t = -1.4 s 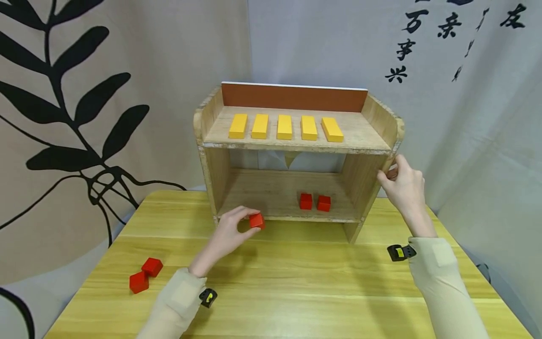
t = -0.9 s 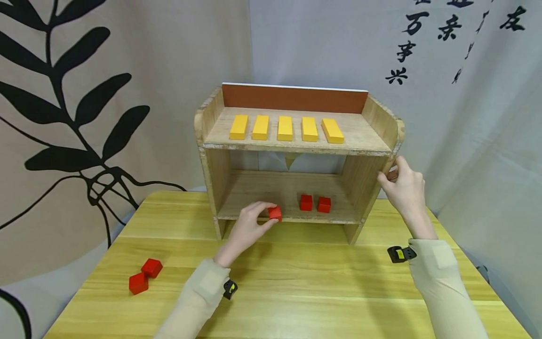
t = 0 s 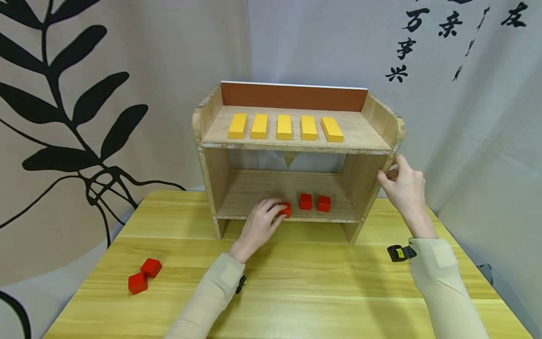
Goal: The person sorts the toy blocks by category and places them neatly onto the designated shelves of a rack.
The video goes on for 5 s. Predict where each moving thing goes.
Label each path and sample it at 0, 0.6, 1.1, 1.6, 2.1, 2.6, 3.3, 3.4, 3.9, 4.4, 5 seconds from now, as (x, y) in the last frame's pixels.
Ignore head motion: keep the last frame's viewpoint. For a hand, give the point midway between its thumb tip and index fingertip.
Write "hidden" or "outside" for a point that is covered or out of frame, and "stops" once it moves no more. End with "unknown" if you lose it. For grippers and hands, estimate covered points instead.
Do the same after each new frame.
red cube: (151, 267) (151, 267) (151, 267) (151, 267) (151, 267) (151, 267) (151, 267) (151, 267) (150, 266) (156, 264) (181, 254)
left hand: (281, 212) (285, 212) (286, 211) (274, 218) (239, 227) (200, 238) (161, 253) (158, 255) (150, 264) (157, 262) (182, 252)

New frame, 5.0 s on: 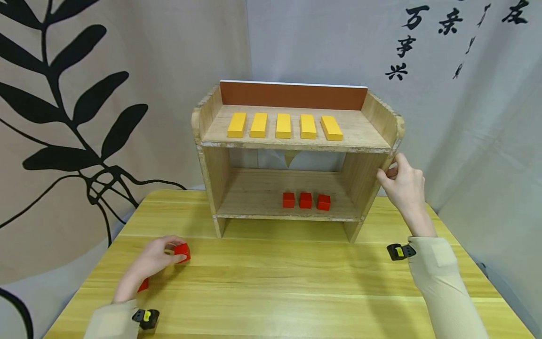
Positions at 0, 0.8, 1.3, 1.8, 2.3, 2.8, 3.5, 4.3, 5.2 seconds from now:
red cube: (181, 252) (215, 235) (236, 221) (258, 209) (262, 206) (263, 206) (270, 200) stops
left hand: (182, 251) (214, 233) (236, 220) (257, 209) (261, 205) (258, 206) (265, 207) (249, 213) (172, 253)

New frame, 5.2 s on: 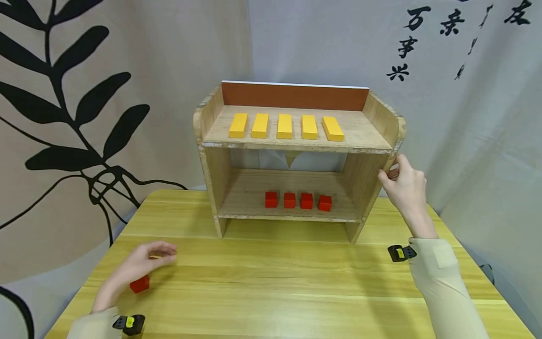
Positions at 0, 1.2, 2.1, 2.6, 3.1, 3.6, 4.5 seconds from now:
red cube: (140, 283) (144, 277) (167, 266) (199, 247) (230, 223) (245, 209) (255, 199)
left hand: (173, 253) (149, 274) (171, 264) (201, 247) (231, 223) (247, 211) (253, 205)

